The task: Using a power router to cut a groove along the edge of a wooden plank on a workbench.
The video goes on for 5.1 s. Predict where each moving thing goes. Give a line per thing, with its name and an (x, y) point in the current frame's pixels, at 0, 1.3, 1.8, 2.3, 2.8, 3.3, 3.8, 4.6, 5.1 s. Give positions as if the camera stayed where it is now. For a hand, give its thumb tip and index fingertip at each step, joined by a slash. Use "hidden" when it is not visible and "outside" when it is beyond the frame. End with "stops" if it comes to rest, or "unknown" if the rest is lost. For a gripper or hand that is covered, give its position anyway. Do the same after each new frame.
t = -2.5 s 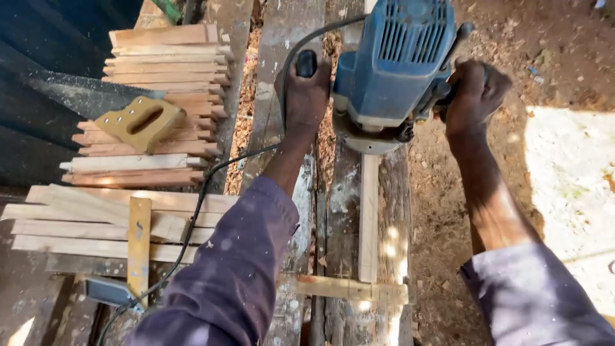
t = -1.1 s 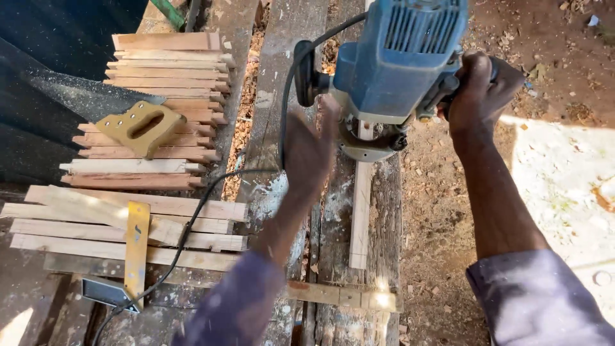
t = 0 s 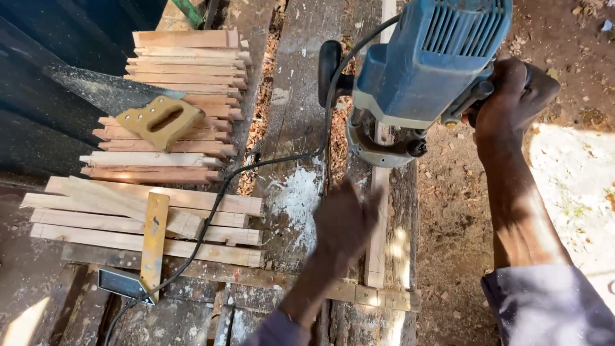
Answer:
blue power router: (423, 72) (419, 76) (414, 65) (418, 68) (420, 74) (424, 85) (418, 89) (413, 98) (410, 109)
long pale wooden plank: (380, 187) (386, 173) (386, 173) (385, 176) (386, 181) (384, 191) stops
left hand: (379, 189)/(363, 200) (346, 43)/(338, 80) (367, 99)/(342, 105) (390, 195)/(391, 220) (400, 195)/(378, 214) (364, 55)/(353, 72) (340, 60)/(348, 74) (339, 80)/(342, 89) (337, 91)/(341, 94)
right hand: (510, 68)/(519, 76) (496, 67)/(498, 78) (501, 52)/(508, 59) (514, 54)/(497, 70) (502, 67)/(484, 94) (503, 69)/(501, 93) (495, 65)/(487, 93) (489, 80)/(481, 93) (488, 97)/(488, 97)

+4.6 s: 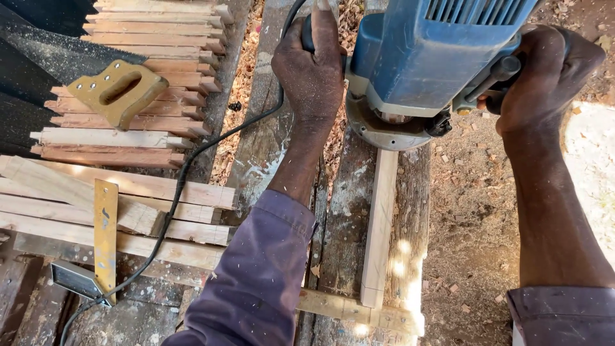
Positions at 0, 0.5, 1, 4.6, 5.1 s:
blue power router: (432, 60) (428, 75) (435, 81) hidden hidden
black power cord: (235, 129) (235, 129) (235, 129) (30, 147) (231, 207)
left hand: (327, 29)/(335, 46) (325, 47)/(334, 52) (323, 49)/(335, 67) outside outside
right hand: (543, 33)/(527, 54) (539, 58)/(538, 60) (541, 60)/(533, 75) unknown

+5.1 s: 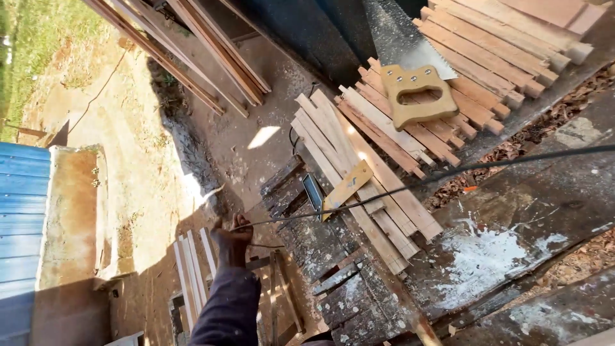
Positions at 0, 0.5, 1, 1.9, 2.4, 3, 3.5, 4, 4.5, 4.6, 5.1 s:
black power cord: (404, 189) (510, 147) outside stops
left hand: (220, 219)/(235, 215) (374, 66)/(369, 86) outside unknown

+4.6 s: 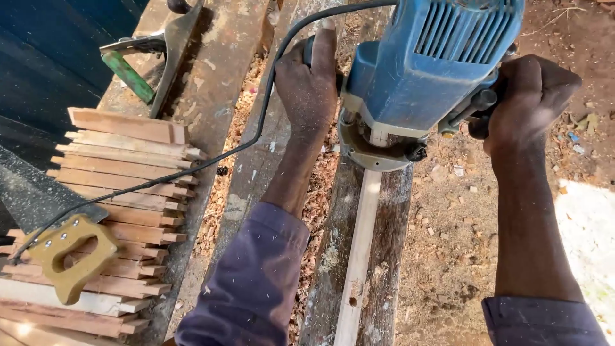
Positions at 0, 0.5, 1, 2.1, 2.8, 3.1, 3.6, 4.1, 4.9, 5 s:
blue power router: (425, 77) (429, 86) (424, 93) (415, 94) (415, 100) (414, 96) (408, 102) (413, 97) (436, 76) (439, 73)
left hand: (328, 28)/(325, 75) (330, 46)/(325, 87) (328, 52)/(317, 94) (318, 54)/(333, 79) (320, 57)/(314, 90) (320, 56)/(329, 84) (325, 65)/(332, 86) (329, 52)/(343, 81) (332, 56)/(315, 38) (333, 62)/(314, 39)
right hand: (512, 64)/(504, 94) (518, 71)/(510, 94) (513, 78)/(497, 98) (498, 80)/(488, 102) (500, 89)/(477, 106) (501, 85)/(494, 106) (490, 91)/(472, 110) (491, 84)/(480, 101) (522, 67)/(540, 69) (529, 68)/(537, 70)

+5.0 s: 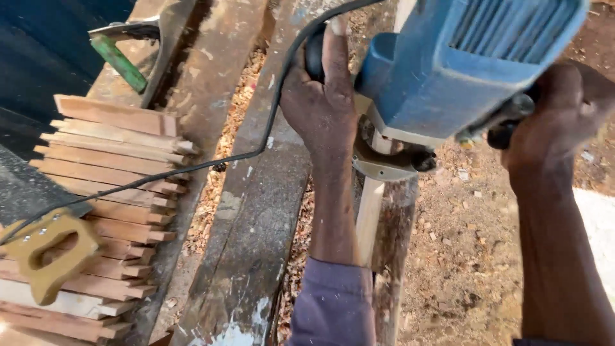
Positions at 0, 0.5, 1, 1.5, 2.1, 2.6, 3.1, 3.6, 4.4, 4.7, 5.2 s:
blue power router: (456, 72) (461, 79) (452, 81) (449, 85) (436, 98) (448, 70) (450, 72) (448, 74) (430, 83) (428, 90) (420, 85)
left hand: (337, 55)/(316, 30) (344, 66)/(318, 34) (334, 67)/(318, 45) (339, 62)/(326, 67) (339, 77)/(325, 84) (341, 49)/(326, 46) (338, 68)/(311, 50) (338, 66)/(313, 52) (335, 79)/(320, 69) (337, 84)/(332, 97) (336, 78)/(326, 87)
right hand: (557, 70)/(564, 73) (567, 70)/(540, 97) (551, 75)/(550, 117) (543, 84)/(553, 119) (519, 97)/(507, 129) (554, 66)/(558, 79) (554, 62)/(563, 104) (558, 59)/(559, 75) (526, 77)/(506, 103) (522, 88)/(501, 114) (535, 77)/(507, 92)

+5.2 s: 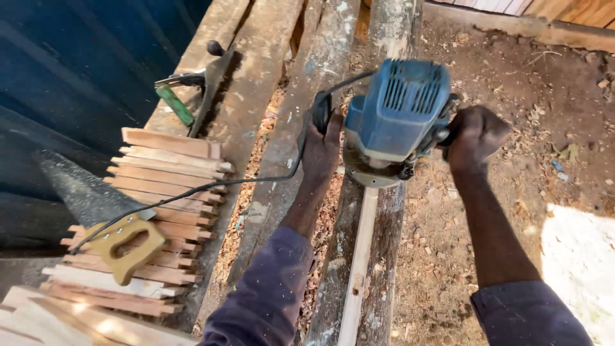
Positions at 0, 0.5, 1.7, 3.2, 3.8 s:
blue power router: (397, 117) (413, 102) (407, 108) (415, 111) (414, 113)
left hand: (338, 113)/(330, 118) (346, 97)/(338, 99) (338, 107)/(327, 100) (342, 108)/(331, 111) (341, 112)/(330, 114)
right hand: (474, 112)/(457, 122) (483, 101)/(502, 104) (477, 98)/(467, 121) (482, 106)/(471, 128) (478, 107)/(476, 133)

